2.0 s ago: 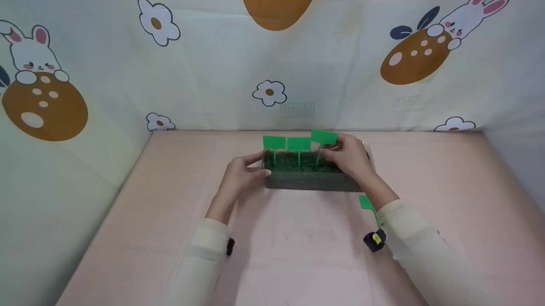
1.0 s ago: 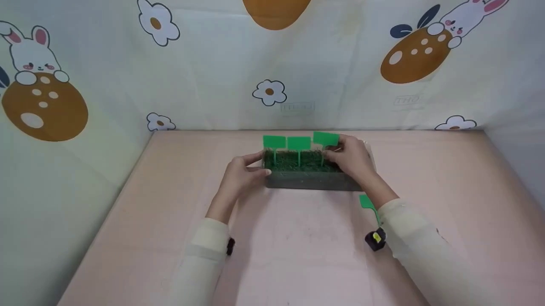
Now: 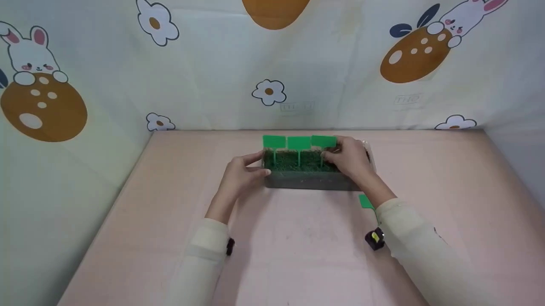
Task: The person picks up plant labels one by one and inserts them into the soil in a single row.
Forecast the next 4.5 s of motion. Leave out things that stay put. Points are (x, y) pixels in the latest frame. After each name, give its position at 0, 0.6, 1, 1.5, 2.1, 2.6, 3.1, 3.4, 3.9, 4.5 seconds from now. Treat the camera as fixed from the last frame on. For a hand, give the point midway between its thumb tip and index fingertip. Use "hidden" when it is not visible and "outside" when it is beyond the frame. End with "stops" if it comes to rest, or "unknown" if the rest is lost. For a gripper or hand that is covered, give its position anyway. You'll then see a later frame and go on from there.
right hand: (319, 152) (319, 154) (321, 156) (321, 159) (320, 159) (322, 155) (329, 157) (333, 155) (337, 154) (344, 154)

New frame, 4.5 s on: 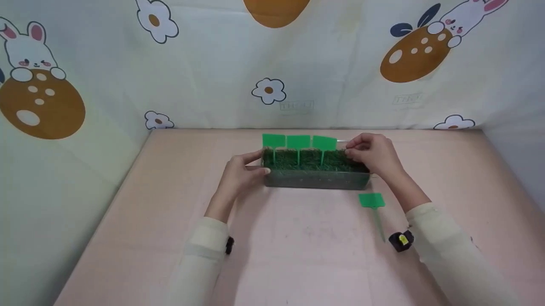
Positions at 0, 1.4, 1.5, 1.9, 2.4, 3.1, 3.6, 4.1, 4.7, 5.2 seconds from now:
right hand: (344, 153) (360, 162) (361, 164) (364, 175) (366, 188) (372, 198) (376, 209) (375, 219) stops

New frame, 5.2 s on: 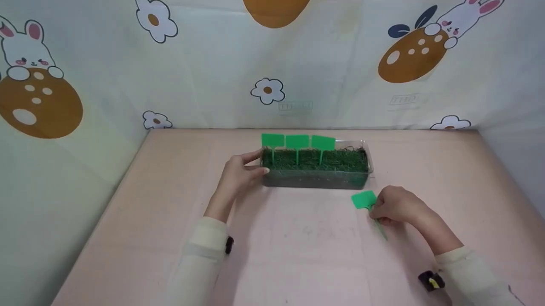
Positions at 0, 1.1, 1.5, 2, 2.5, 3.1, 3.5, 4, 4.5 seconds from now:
green plastic plant label: (365, 201) (366, 192) (374, 182) (378, 172) (381, 157) (379, 142) (373, 137) (363, 136) (353, 140)
right hand: (374, 221) (371, 210) (376, 201) (379, 190) (380, 176) (374, 158) (365, 152) (353, 149) (346, 154)

